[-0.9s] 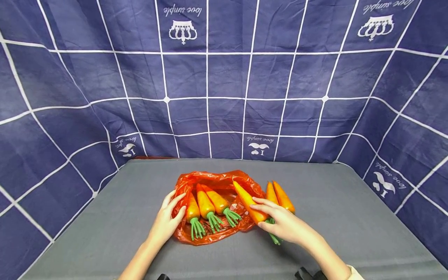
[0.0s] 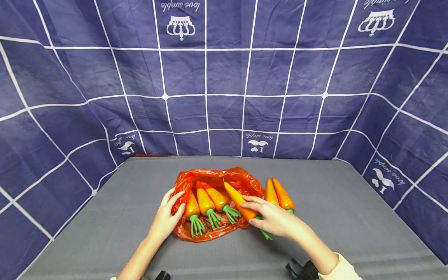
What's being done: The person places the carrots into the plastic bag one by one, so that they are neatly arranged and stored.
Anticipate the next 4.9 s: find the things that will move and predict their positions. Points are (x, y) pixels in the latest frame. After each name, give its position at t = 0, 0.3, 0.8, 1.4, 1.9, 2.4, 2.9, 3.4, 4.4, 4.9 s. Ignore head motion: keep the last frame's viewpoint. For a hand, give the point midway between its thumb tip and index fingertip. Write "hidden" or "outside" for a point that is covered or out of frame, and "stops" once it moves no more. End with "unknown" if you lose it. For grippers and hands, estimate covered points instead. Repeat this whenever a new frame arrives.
orange toy carrot with green top: (242, 203) (236, 198) (228, 192) stops
right hand: (242, 215) (234, 207) (226, 202) (224, 201) (224, 200) (232, 200) (264, 200) (282, 204) (284, 207) (283, 204)

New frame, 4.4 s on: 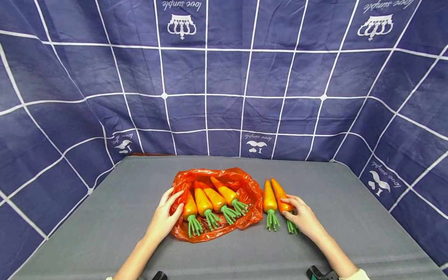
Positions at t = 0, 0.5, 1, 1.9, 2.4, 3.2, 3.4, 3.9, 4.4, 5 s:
orange toy carrot with green top: (282, 198) (282, 194) (274, 190) (256, 206) (251, 202) (239, 191) (237, 189) (236, 188) (237, 188) (239, 190)
right hand: (282, 208) (281, 205) (274, 203) (259, 221) (253, 215) (236, 198) (234, 196) (234, 193) (236, 197) (239, 191)

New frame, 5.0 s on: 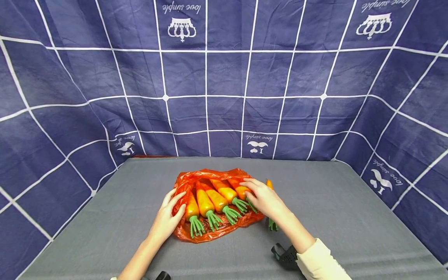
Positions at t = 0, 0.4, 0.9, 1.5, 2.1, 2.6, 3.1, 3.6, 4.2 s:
orange toy carrot with green top: (270, 186) (270, 186) (270, 186) (270, 186) (272, 198) (273, 198) (273, 191) (256, 195) (238, 212)
right hand: (240, 191) (253, 185) (266, 196) (266, 204) (268, 208) (269, 208) (269, 203) (254, 212) (238, 232)

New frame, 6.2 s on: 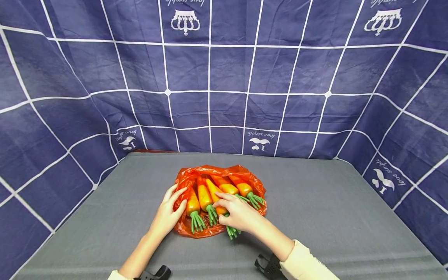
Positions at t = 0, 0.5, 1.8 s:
orange toy carrot with green top: (218, 198) (212, 189) (213, 189)
right hand: (214, 215) (206, 197) (246, 180)

